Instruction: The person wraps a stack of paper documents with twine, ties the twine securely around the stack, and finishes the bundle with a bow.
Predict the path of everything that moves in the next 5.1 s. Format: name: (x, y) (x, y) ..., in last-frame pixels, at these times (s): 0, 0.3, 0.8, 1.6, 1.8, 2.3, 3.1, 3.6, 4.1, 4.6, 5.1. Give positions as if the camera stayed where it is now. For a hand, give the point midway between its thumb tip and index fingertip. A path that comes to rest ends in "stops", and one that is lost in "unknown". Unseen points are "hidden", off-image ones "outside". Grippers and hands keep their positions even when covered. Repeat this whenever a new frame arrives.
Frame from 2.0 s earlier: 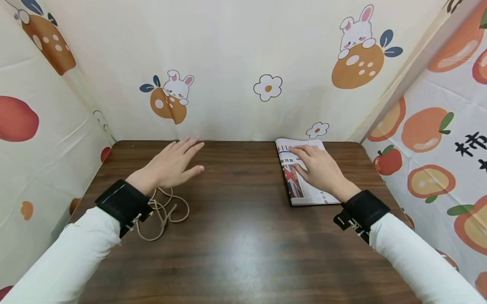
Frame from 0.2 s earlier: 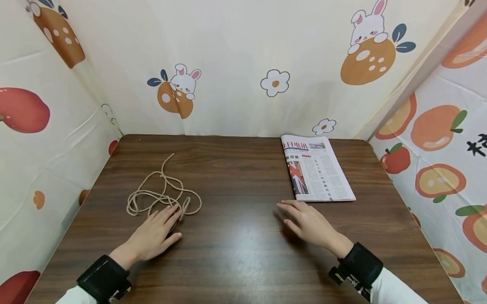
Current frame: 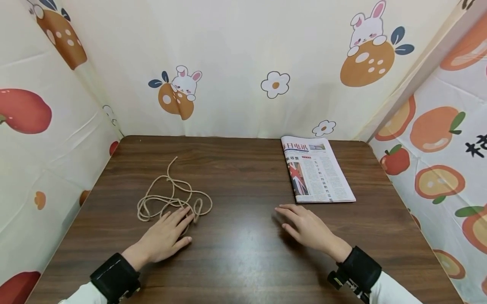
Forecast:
tan twine: (174, 199) (194, 202) (230, 206) (250, 207) (250, 207) (251, 209) (251, 208) (253, 211) (253, 211) (256, 208) (259, 206)
left hand: (192, 229) (210, 234) (244, 243) (266, 237) (256, 227) (222, 203) (218, 208) (219, 207) (213, 206) (196, 208) (181, 208)
right hand: (280, 219) (278, 222) (275, 222) (269, 219) (266, 222) (266, 232) (269, 232) (272, 225) (281, 219) (304, 211) (327, 210)

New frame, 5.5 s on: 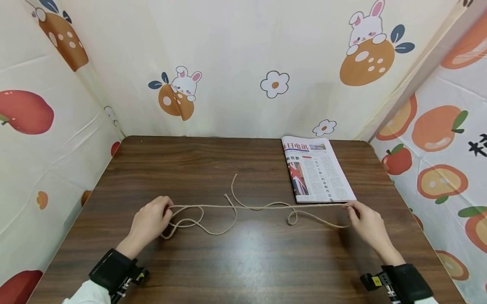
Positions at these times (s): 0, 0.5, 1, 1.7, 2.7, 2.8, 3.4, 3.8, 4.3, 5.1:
tan twine: (257, 208) (259, 209) (259, 205) (262, 193) (261, 211) stops
left hand: (168, 210) (148, 214) (127, 213) (114, 197) (125, 207) (133, 206) (179, 227) (171, 230) (152, 227) (152, 227)
right hand: (349, 209) (371, 207) (390, 202) (410, 192) (386, 210) (387, 206) (336, 226) (341, 231) (365, 227) (385, 225)

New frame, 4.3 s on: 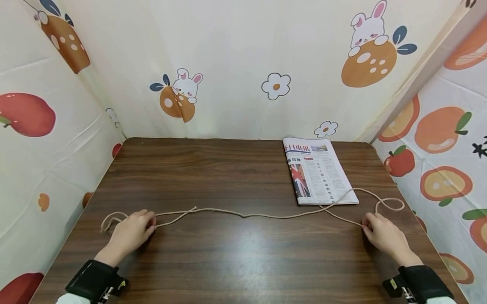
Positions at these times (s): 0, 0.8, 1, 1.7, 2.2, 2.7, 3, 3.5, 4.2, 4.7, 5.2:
left hand: (152, 230) (153, 229) (156, 229) (154, 226) (145, 221) (138, 218) (138, 215) (150, 211) (222, 187) (262, 181) (281, 178)
right hand: (367, 229) (388, 228) (368, 219) (331, 217) (343, 217) (347, 213) (347, 211) (348, 207) (347, 185) (344, 177) (345, 175)

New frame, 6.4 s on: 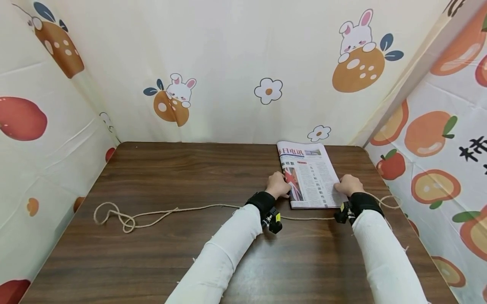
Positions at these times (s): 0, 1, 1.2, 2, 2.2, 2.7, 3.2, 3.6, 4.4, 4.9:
stack of folded newspapers: (311, 175) (313, 175) (311, 173) (293, 178) (283, 181) (262, 194) (250, 209) (249, 214) stops
left hand: (287, 185) (289, 179) (288, 179) (265, 183) (254, 187) (231, 202) (220, 219) (217, 227) (209, 226) (176, 222)
right hand: (341, 190) (339, 188) (336, 184) (320, 184) (312, 188) (292, 205) (281, 221) (279, 226) (285, 224) (287, 225)

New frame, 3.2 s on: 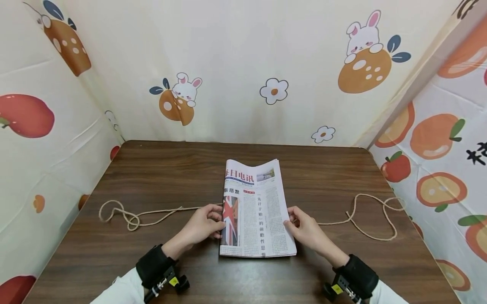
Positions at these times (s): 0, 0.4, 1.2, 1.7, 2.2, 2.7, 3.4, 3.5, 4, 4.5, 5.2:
tan twine: (199, 207) (199, 207) (199, 207) (199, 207) (199, 207) (215, 203) (216, 204) (216, 205) (188, 210) (208, 207) (208, 207)
left hand: (224, 218) (221, 226) (213, 226) (180, 221) (155, 226) (152, 232) (176, 222) (185, 222) (222, 220) (240, 220) (250, 226)
right hand: (285, 221) (284, 227) (289, 224) (291, 226) (290, 225) (287, 225) (283, 225) (282, 225) (274, 225) (262, 223) (258, 227)

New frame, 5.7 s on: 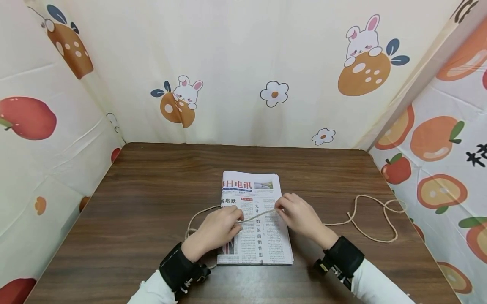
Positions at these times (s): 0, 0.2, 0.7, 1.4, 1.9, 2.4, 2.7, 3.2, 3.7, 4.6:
tan twine: (245, 220) (247, 213) (249, 208) (249, 207) (257, 217) stops
left hand: (241, 226) (233, 226) (219, 223) (208, 226) (208, 228) (209, 230) (210, 230) (211, 229) (213, 231) (217, 231)
right hand: (277, 212) (289, 204) (311, 193) (334, 183) (348, 174) (340, 186) (340, 190) (352, 202) (362, 230) (349, 231)

